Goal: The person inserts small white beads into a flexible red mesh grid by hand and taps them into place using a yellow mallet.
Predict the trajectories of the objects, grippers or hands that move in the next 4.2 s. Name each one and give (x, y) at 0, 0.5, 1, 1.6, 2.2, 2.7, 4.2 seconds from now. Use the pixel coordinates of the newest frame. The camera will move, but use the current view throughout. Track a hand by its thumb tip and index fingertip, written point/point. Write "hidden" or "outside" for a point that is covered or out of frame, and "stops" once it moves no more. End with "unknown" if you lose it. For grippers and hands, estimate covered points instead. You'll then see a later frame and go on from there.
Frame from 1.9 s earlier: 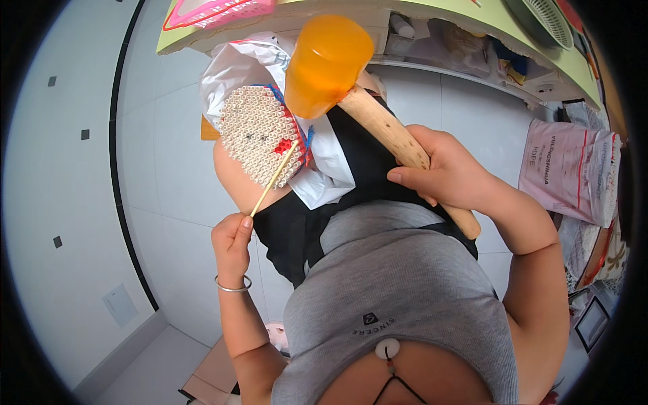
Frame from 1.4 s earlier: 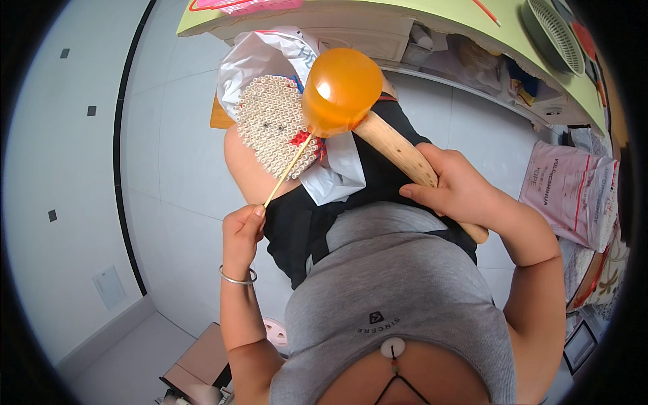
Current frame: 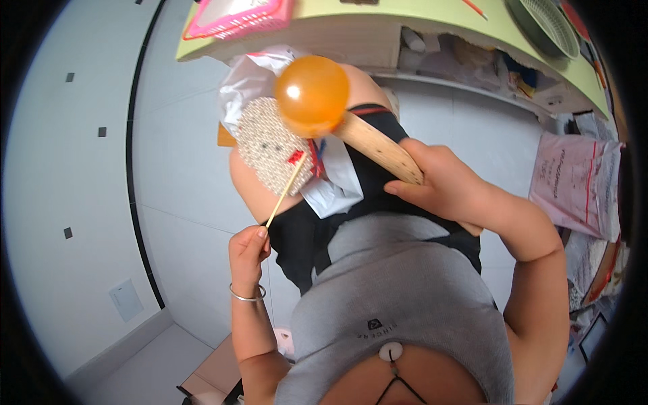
yellow mallet with wooden handle: (349, 128) (377, 104) (391, 96) (377, 98) (380, 93) (380, 104) outside
thin wooden stick: (287, 190) (218, 13) (243, 5) (243, 5) (243, 5) hidden hidden
left hand: (260, 223)/(263, 244) (198, 41)/(203, 60) (229, 77)/(240, 75) (311, 159)/(299, 162) (277, 164)/(290, 157) (301, 176)/(294, 159) (291, 96)/(291, 108)
right hand: (390, 191)/(405, 168) (399, 167)/(414, 157) (408, 157)/(416, 150) (397, 160)/(407, 154) (402, 166)/(410, 154) (403, 178)/(412, 163) (382, 173)/(430, 135)

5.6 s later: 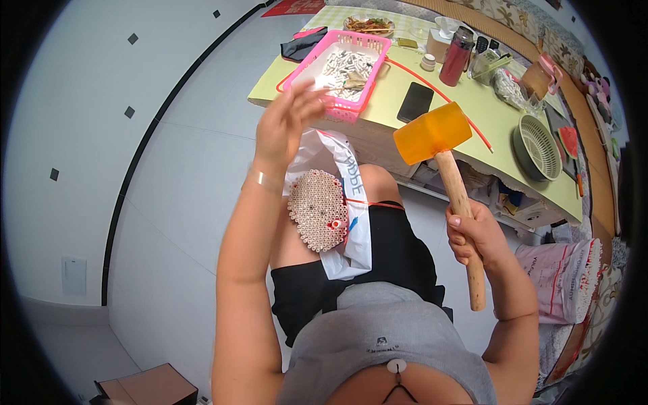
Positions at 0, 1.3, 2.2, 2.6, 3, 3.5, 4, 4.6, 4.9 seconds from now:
yellow mallet with wooden handle: (446, 162) (416, 190) (427, 159) (402, 170) (380, 189) stops
handful of small white tube beads: hidden hidden hidden hidden hidden hidden hidden (317, 81) (302, 74)
small red tube with white tip: (335, 224) (365, 190) hidden hidden hidden hidden hidden hidden hidden
left hand: (282, 89)/(312, 83) (363, 181)/(364, 189) (349, 237)/(352, 212) (344, 246)/(343, 224) (290, 141)/(292, 136) (325, 93)/(321, 92) (342, 113)/(332, 103) (328, 76)/(325, 75) (309, 60)/(314, 59)
right hand: (448, 219)/(451, 219) (437, 264)/(452, 246) (435, 239)/(442, 230) (411, 224)/(415, 223) (391, 226)/(389, 227) stops

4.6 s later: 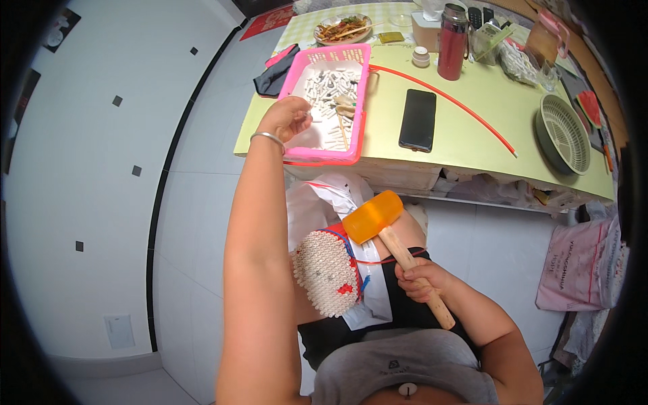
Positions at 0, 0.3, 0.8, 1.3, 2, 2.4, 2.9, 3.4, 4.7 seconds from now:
yellow mallet with wooden handle: (390, 239) (392, 237) (393, 234) (390, 234) (389, 235) (401, 280) (420, 266) (419, 297) (431, 251)
handful of small white tube beads: (301, 118) (278, 120) (285, 262) (341, 288) (317, 296) (303, 300) (294, 309) (303, 316) (338, 292)
left hand: (311, 110)/(307, 109) (282, 102)/(287, 97) (276, 247)/(280, 239) (345, 289)/(342, 287) (355, 284)/(354, 283) (301, 293)/(308, 280) (294, 307)/(304, 296) (296, 309)/(311, 299) (341, 291)/(340, 289)
right hand: (405, 275)/(404, 278) (407, 273)/(405, 275) (411, 268)/(408, 273) (410, 267)/(408, 273) (404, 275)/(405, 277) (418, 332)/(430, 313) (418, 322)/(431, 299) (430, 322)/(437, 307) (431, 304)/(440, 298)

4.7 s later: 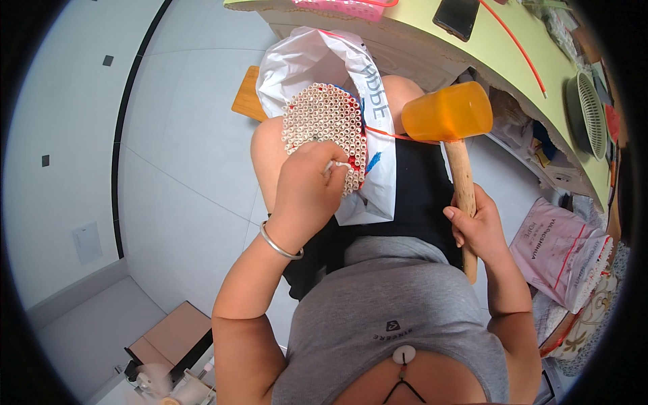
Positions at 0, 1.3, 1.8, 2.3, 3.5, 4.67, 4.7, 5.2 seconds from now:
yellow mallet with wooden handle: (455, 144) (431, 189) (409, 140) (434, 134) (432, 136) (409, 144) (407, 144) (373, 145)
handful of small white tube beads: (338, 165) (289, 165) (320, 169) (334, 117) (338, 137) hidden hidden hidden
left hand: (341, 164)/(341, 161) (281, 159)/(298, 150) (322, 175)/(326, 168) (334, 123)/(330, 117) (330, 140)/(330, 133) (326, 137)/(328, 129) (323, 137)/(326, 128) (306, 143)/(306, 138)
right hand: (445, 209)/(454, 204) (424, 244)/(444, 217) (427, 208)/(449, 192) (434, 203)/(445, 192) (432, 208)/(445, 196) (423, 219)/(438, 201) (422, 220)/(438, 201) (410, 199)/(432, 182)

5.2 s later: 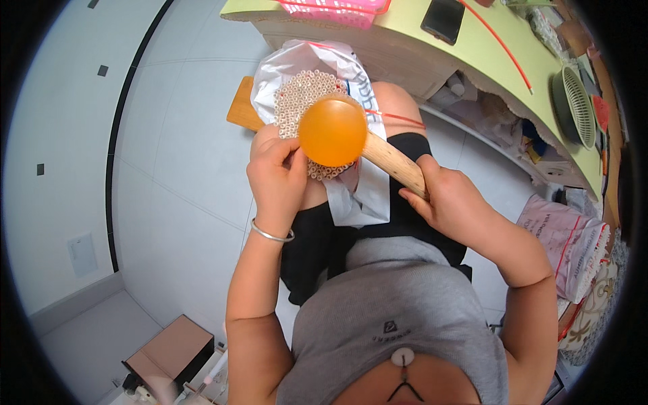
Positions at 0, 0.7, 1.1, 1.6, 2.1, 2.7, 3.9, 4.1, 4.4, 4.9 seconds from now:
yellow mallet with wooden handle: (367, 147) (453, 118) (463, 121) (456, 120) (434, 133) (404, 137) (404, 132) (412, 148) (410, 121) (399, 136)
thin wooden stick: hidden outside (343, 36) (307, 138) (322, 154) (325, 154) (331, 155) (330, 157) (320, 159) (325, 155)
left hand: (303, 147)/(302, 142) outside outside (267, 172)/(292, 144) (303, 186)/(316, 158) (310, 184)/(317, 158) (312, 188)/(324, 161) (315, 184)/(325, 161) (298, 195)/(312, 166) (307, 191)/(316, 159)
right hand: (405, 196)/(425, 179) (451, 179)/(455, 170) (457, 179)/(462, 176) (451, 185)/(457, 181) (436, 207)/(443, 193) (420, 213)/(440, 197) (421, 205)/(445, 191) (415, 206)/(439, 190) (423, 190)/(448, 174) (418, 206)/(438, 186)

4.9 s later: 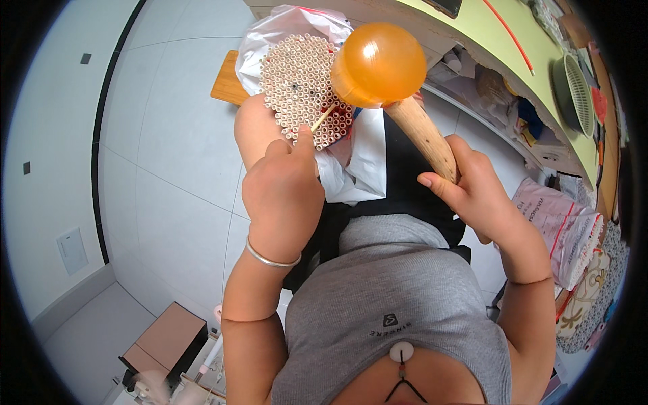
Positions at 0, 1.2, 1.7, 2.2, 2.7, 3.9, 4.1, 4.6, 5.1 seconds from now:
yellow mallet with wooden handle: (399, 104) (370, 107) (414, 92) (425, 103) (428, 104) (419, 109) (417, 108) (531, 63) hidden
thin wooden stick: (317, 125) (313, 124) (333, 96) (358, 97) (352, 93) outside outside hidden hidden
small red tube with white tip: hidden hidden hidden hidden hidden (327, 119) (321, 119) (320, 85) (349, 53)
left hand: (297, 165)/(306, 129) (301, 148)/(300, 143) (320, 118)/(317, 109) (320, 112)/(315, 110) (311, 120)/(308, 108) (290, 7)/(289, 0) (316, 139)/(322, 119) (357, 75)/(338, 100) (355, 62)/(350, 76)
right hand: (421, 181)/(441, 160) (412, 169)/(431, 147) (423, 165)/(438, 161) (430, 167)/(439, 166) (431, 166)/(441, 168) (419, 167)/(430, 168) (418, 167)/(426, 167) (523, 202)/(520, 177) (548, 216)/(557, 178)

